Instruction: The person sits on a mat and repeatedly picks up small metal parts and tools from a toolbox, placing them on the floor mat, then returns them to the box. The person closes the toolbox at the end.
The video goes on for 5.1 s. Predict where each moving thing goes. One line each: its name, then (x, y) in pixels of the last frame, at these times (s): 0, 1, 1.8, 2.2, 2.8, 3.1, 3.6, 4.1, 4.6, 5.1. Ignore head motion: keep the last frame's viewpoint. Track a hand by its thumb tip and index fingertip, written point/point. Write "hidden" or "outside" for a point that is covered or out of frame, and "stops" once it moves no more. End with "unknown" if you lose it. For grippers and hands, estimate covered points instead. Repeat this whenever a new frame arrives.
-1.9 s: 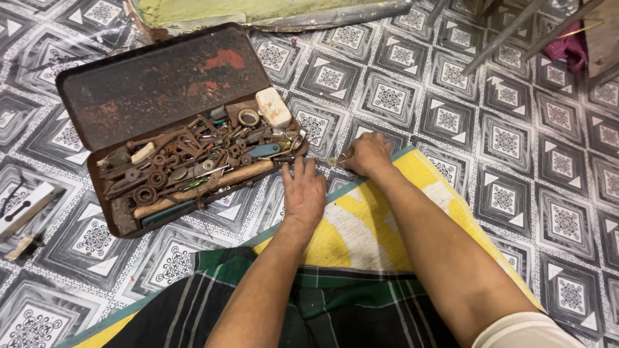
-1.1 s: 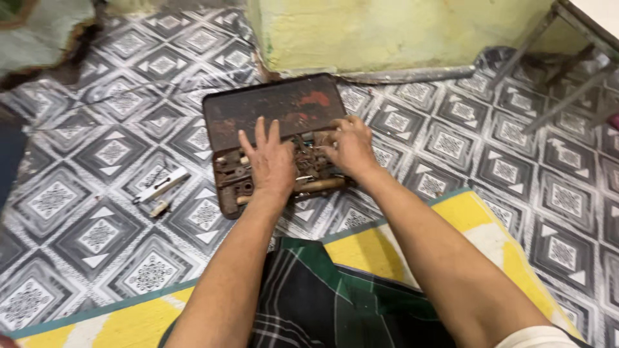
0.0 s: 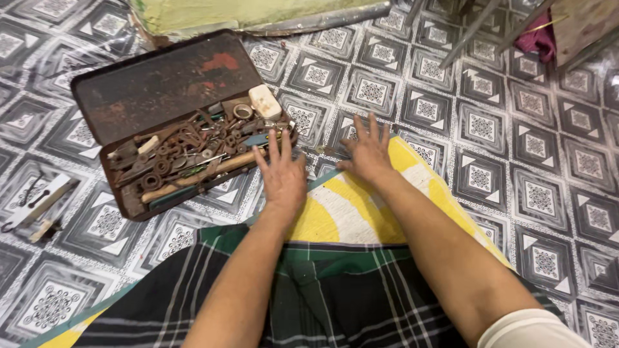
small brass-colored washer: (319, 149) (333, 152) hidden hidden hidden hidden hidden hidden hidden hidden
left hand: (303, 169)/(302, 161) (322, 154)/(321, 155) (178, 151)/(171, 149) (165, 168)/(157, 165) (215, 207)/(206, 208) (220, 213)/(213, 212) (232, 195)/(219, 202) (198, 169)/(191, 170) (255, 151)/(251, 144) (331, 181)/(331, 176)
right hand: (339, 169)/(341, 141) (336, 157)/(338, 150) (225, 136)/(232, 130) (247, 134)/(253, 125) (305, 161)/(310, 150) (305, 167)/(309, 158) (315, 171)/(315, 164) (332, 158)/(332, 152) (397, 137)/(398, 129) (383, 147)/(383, 144)

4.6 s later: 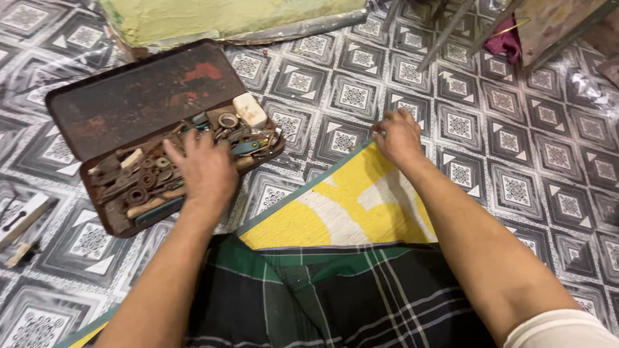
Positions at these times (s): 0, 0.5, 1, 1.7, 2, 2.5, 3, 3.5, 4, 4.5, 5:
left hand: (227, 159)/(224, 151) (309, 184)/(309, 179) (319, 185)/(321, 186) (335, 169)/(329, 169) (237, 158)/(237, 160) (188, 159)/(177, 143) (281, 172)/(279, 169) (288, 170)/(284, 170) (212, 147)/(214, 141) (240, 167)/(236, 138) (243, 161)/(237, 139)
right hand: (373, 136)/(374, 128) (360, 146)/(360, 143) (361, 157)/(361, 142) (364, 151)/(366, 150) (318, 132)/(320, 130) (244, 127)/(243, 124) (297, 162)/(305, 148) (301, 161)/(303, 156) (255, 129)/(258, 125) (304, 141)/(280, 131) (324, 150)/(307, 137)

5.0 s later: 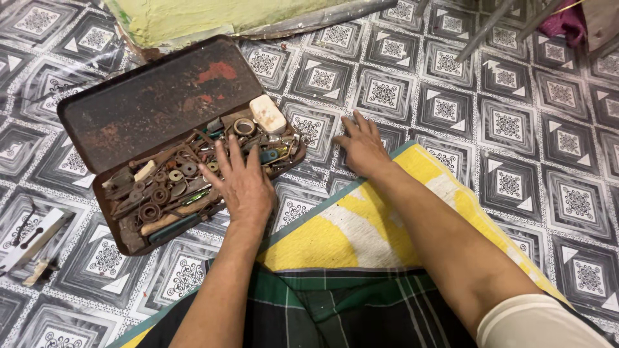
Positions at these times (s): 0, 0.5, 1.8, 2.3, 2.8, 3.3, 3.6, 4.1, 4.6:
left hand: (260, 171)/(254, 147) (264, 172)/(256, 148) (331, 182)/(325, 183) (305, 183)/(307, 184) (218, 161)/(213, 155) (279, 187)/(280, 173) (278, 188)/(280, 171) (258, 182)/(258, 158) (246, 178)/(241, 137)
right hand: (348, 156)/(329, 141) (332, 150)/(308, 141) (344, 169)/(349, 160) (334, 156)/(341, 147) (331, 129)/(336, 119) (337, 175)/(345, 159) (336, 168)/(340, 161) (339, 166)/(346, 160) (277, 129)/(278, 120)

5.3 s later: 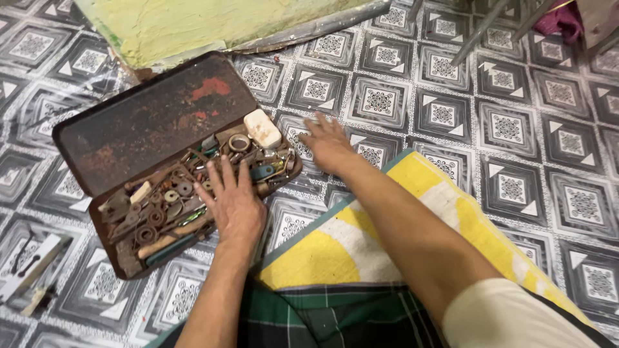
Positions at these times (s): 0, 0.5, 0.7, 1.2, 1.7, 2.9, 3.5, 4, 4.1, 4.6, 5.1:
left hand: (254, 190)/(242, 160) (249, 184)/(236, 154) (255, 190)/(251, 160) (264, 192)/(257, 166) (269, 207)/(275, 169) (275, 198)/(277, 166) (333, 184)/(328, 179) (337, 179)/(331, 172) (322, 170)/(316, 166) (173, 186)/(157, 155) (193, 232)/(141, 202)
right hand: (324, 150)/(299, 137) (332, 168)/(319, 154) (354, 163)/(348, 153) (318, 181)/(341, 173) (323, 178)/(328, 175) (350, 167)/(350, 158) (348, 187)/(347, 175) (349, 182)/(351, 178) (346, 174)/(349, 167) (297, 139)/(298, 132) (401, 199)/(403, 183)

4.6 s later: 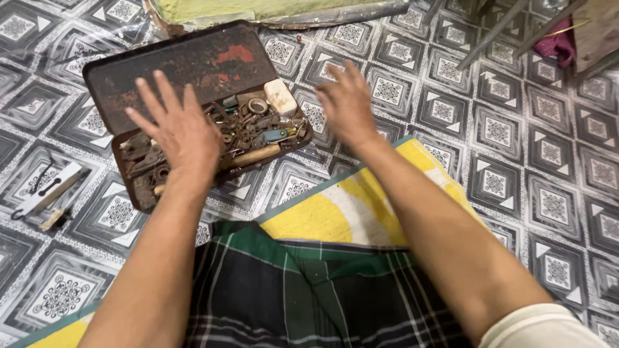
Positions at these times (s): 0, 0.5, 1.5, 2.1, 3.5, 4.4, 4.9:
small rusty nut: (299, 38) (299, 38) (299, 38) (299, 38) (299, 38) (306, 58) (297, 71)
left hand: (200, 123)/(188, 90) (216, 164)/(173, 128) (249, 179)/(235, 169) (223, 177)/(214, 174) (247, 184)/(228, 147) (286, 111)/(288, 78) (203, 138)/(227, 94)
right hand: (318, 96)/(319, 91) (403, 169)/(406, 157) (350, 172)/(357, 154) (360, 171)/(368, 152) (386, 144)/(391, 119) (301, 51)/(306, 39) (293, 55)/(294, 48)

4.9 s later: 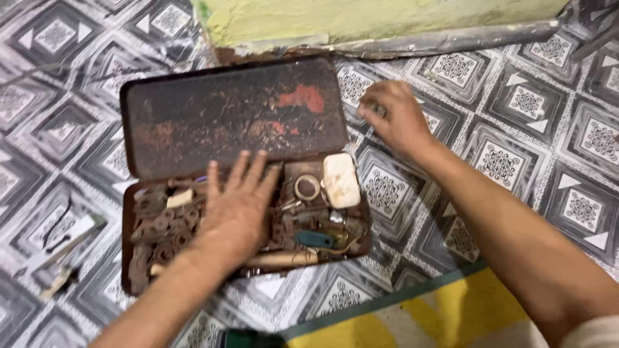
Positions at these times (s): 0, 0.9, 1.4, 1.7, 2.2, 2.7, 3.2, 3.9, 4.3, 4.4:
left hand: (239, 214)/(275, 161) outside/(186, 308) outside/(194, 288) (214, 343)/(204, 280) (120, 297)/(112, 256) (78, 273)/(80, 256) (63, 274)/(29, 260) (68, 339)/(36, 312) (167, 284)/(154, 245) (234, 249)/(223, 213)
right hand: (362, 112)/(365, 102) (267, 320)/(265, 277) (275, 339)/(270, 287) (268, 322)/(259, 276) (230, 320)/(222, 269) (229, 306)/(220, 257) (244, 303)/(240, 254) (471, 307)/(501, 263) (454, 321)/(474, 270) (443, 326)/(456, 274)

